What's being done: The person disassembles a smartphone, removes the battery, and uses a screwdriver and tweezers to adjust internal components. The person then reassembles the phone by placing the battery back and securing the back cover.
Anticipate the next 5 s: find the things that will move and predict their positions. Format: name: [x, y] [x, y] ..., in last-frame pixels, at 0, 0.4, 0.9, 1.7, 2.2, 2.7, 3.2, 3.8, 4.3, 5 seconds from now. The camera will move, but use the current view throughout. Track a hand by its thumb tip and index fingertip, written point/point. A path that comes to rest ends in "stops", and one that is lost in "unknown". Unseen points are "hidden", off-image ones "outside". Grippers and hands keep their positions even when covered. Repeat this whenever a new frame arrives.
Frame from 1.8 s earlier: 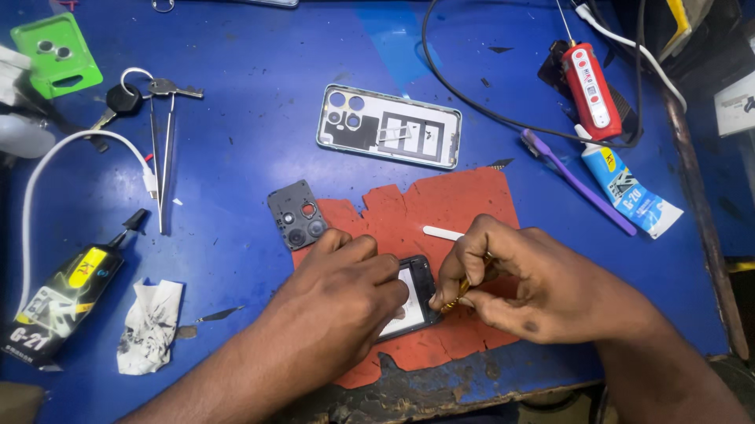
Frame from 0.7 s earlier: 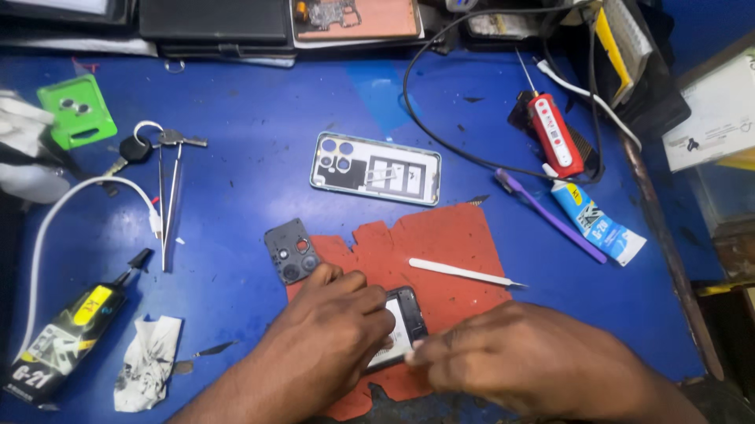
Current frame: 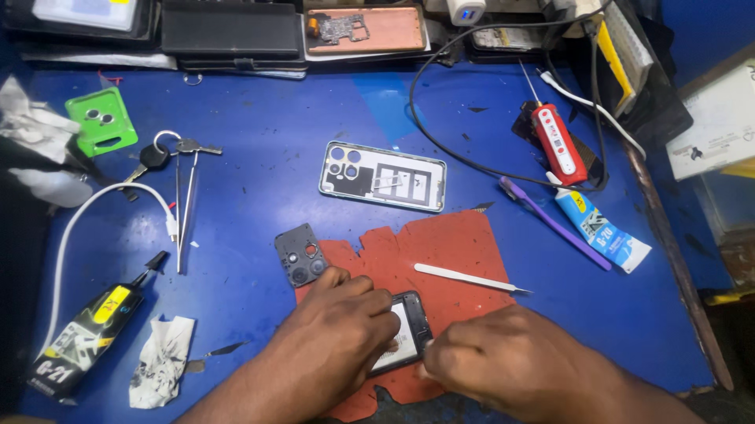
gold precision screwdriver: hidden hidden [462, 335] hidden hidden [469, 317] [460, 320] [451, 322] [445, 316] [475, 313]
opened black smartphone with white battery: [398, 334] [398, 334] [399, 333] [399, 333] [400, 332] [380, 335] [378, 334] [376, 334] [374, 334] [387, 331]
left hand: [387, 347]/[377, 348] [386, 346]/[376, 349] [388, 350]/[378, 348] [386, 352]/[375, 348] [395, 344]/[395, 334] [405, 347]/[386, 323] [402, 343]/[383, 323] [397, 334]/[375, 315] [396, 335]/[379, 316] [398, 372]/[400, 285]
right hand: [440, 383]/[432, 368] [442, 386]/[438, 370] [438, 379]/[429, 364] [447, 386]/[428, 372] [438, 350]/[440, 326] [463, 331]/[497, 309] [449, 333]/[483, 314] [439, 328]/[470, 319] [434, 328]/[463, 309] [475, 317]/[494, 300]

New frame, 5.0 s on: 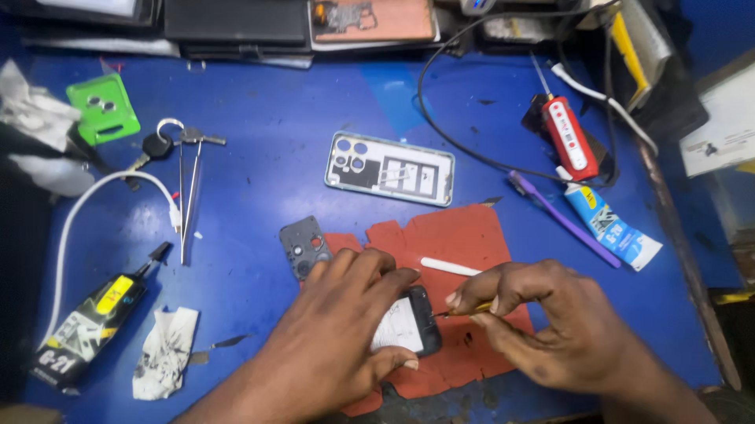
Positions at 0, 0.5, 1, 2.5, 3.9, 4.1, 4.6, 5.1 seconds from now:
gold precision screwdriver: [481, 309] [467, 327] [453, 344] hidden hidden hidden hidden [521, 265]
left hand: [402, 367]/[405, 280] [401, 372]/[403, 291] [406, 370]/[406, 289] [394, 371]/[396, 290] [394, 369]/[395, 289] [396, 370]/[395, 290] [393, 370]/[393, 288] [393, 372]/[412, 299]
right hand: [481, 313]/[501, 297] [478, 367]/[473, 343] [462, 375]/[468, 351] [475, 383]/[455, 372] [459, 387]/[444, 366] [460, 370]/[440, 355] [445, 364]/[433, 349] [489, 267]/[524, 239]

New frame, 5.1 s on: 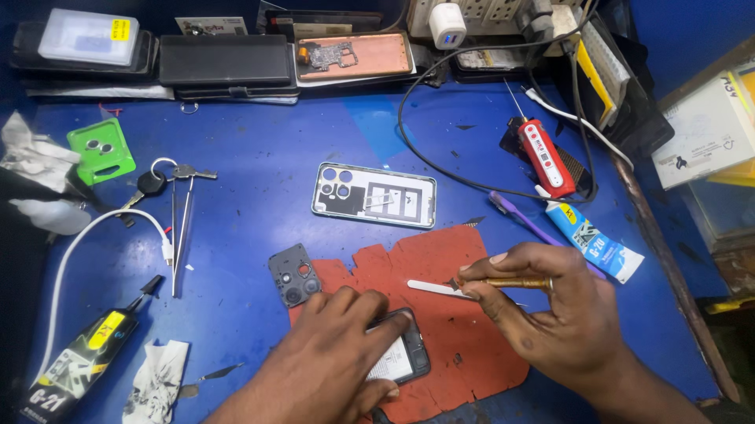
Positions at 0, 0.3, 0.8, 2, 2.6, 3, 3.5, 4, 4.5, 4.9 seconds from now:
gold precision screwdriver: [505, 283] [503, 283] [501, 285] [496, 286] [494, 285] [496, 286] [496, 286] [526, 252] [429, 365] [421, 356]
opened black smartphone with white battery: [387, 358] [390, 349] [391, 351] [383, 337] [382, 336] [380, 334] [386, 348] [359, 362] [354, 364] [361, 359]
black camera and motherboard cover: [294, 274] [294, 274] [294, 274] [294, 274] [294, 274] [294, 274] [294, 274] [303, 275] [312, 276] [313, 278]
left hand: [388, 397]/[403, 321] [391, 399]/[409, 371] [392, 395]/[417, 371] [397, 390]/[417, 366] [395, 387]/[400, 360] [392, 393]/[396, 356] [395, 392]/[415, 363] [340, 298]/[337, 257] [318, 310]/[306, 252] [321, 312]/[315, 237]
right hand: [475, 286]/[505, 257] [474, 287]/[503, 259] [471, 290]/[497, 261] [466, 289]/[490, 263] [466, 291]/[490, 263] [467, 292]/[490, 264] [469, 289]/[495, 264] [500, 259]/[529, 211] [413, 384]/[393, 334] [421, 377]/[390, 320]

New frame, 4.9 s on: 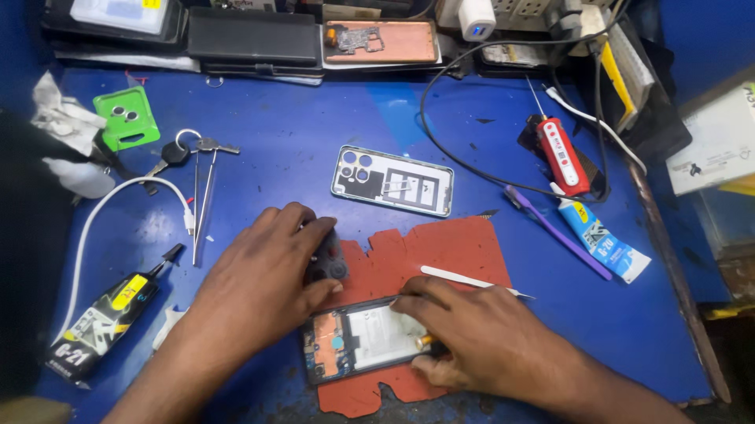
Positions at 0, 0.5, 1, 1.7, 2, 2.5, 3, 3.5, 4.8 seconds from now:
gold precision screwdriver: [427, 340] [457, 306] [456, 308] [434, 367] [424, 383] [419, 389] [417, 401] [409, 401] [535, 209]
opened black smartphone with white battery: [372, 338] [408, 308] [408, 308] [407, 299] [409, 303] [407, 304] [409, 306] stops
black camera and motherboard cover: [327, 258] [355, 292] [375, 316] [368, 316] [370, 317] [372, 317] [370, 316] [366, 316] [376, 316]
silver tweezers: [474, 281] [456, 243] [477, 283] stops
left hand: [332, 292]/[330, 219] [351, 329]/[362, 248] [366, 354]/[371, 291] [354, 318]/[362, 279] [357, 306]/[360, 296] [359, 309]/[366, 282] [359, 295]/[362, 279] [352, 307]/[353, 303] [369, 355]/[365, 306]
right hand: [426, 361]/[398, 304] [454, 342]/[436, 277] [452, 344]/[433, 279] [419, 363]/[395, 331] [417, 389]/[387, 337] [412, 373]/[381, 339] [423, 380]/[378, 342] [410, 374]/[369, 343] [519, 203]/[516, 203]

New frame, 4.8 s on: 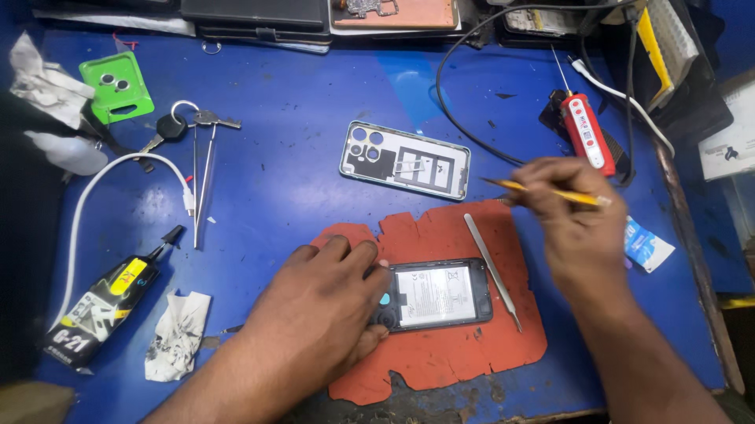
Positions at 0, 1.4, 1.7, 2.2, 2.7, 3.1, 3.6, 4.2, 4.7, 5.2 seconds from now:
gold precision screwdriver: [554, 193] [502, 168] [498, 171] [495, 171] [505, 157] [487, 153] [475, 215] [462, 236] [457, 247] [451, 248]
left hand: [377, 340]/[374, 291] [388, 333]/[378, 279] [377, 337]/[376, 280] [369, 335]/[374, 277] [384, 325]/[372, 267] [380, 280]/[369, 249] [390, 268]/[387, 230] [385, 263]/[383, 252] stops
right hand: [538, 187]/[533, 187] [485, 177]/[520, 153] [480, 178]/[515, 155] [479, 178]/[511, 155] [492, 163]/[521, 141] [483, 156]/[502, 142] [474, 225]/[508, 202] [462, 245]/[495, 228] [461, 255]/[492, 243] [446, 259]/[476, 240]

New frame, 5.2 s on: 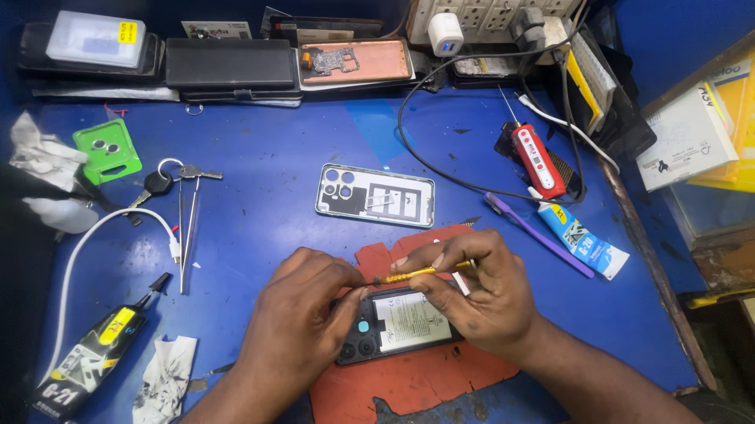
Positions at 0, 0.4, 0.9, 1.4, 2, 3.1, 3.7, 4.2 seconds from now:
gold precision screwdriver: [425, 272] [427, 270] [395, 289] [374, 300] hidden [373, 296] [427, 239] [452, 191]
left hand: [363, 296]/[360, 287] [368, 316]/[366, 269] [356, 317]/[358, 306] [356, 318]/[358, 298] [350, 315]/[347, 301] [335, 300]/[335, 294] [337, 296]/[339, 296] [343, 305]/[341, 303]
right hand: [422, 283]/[446, 263] [431, 282]/[453, 251] [410, 298]/[411, 275] [392, 307]/[391, 286] [389, 313]/[376, 298] [374, 308]/[368, 289] [406, 257]/[418, 224] [442, 198]/[455, 177]

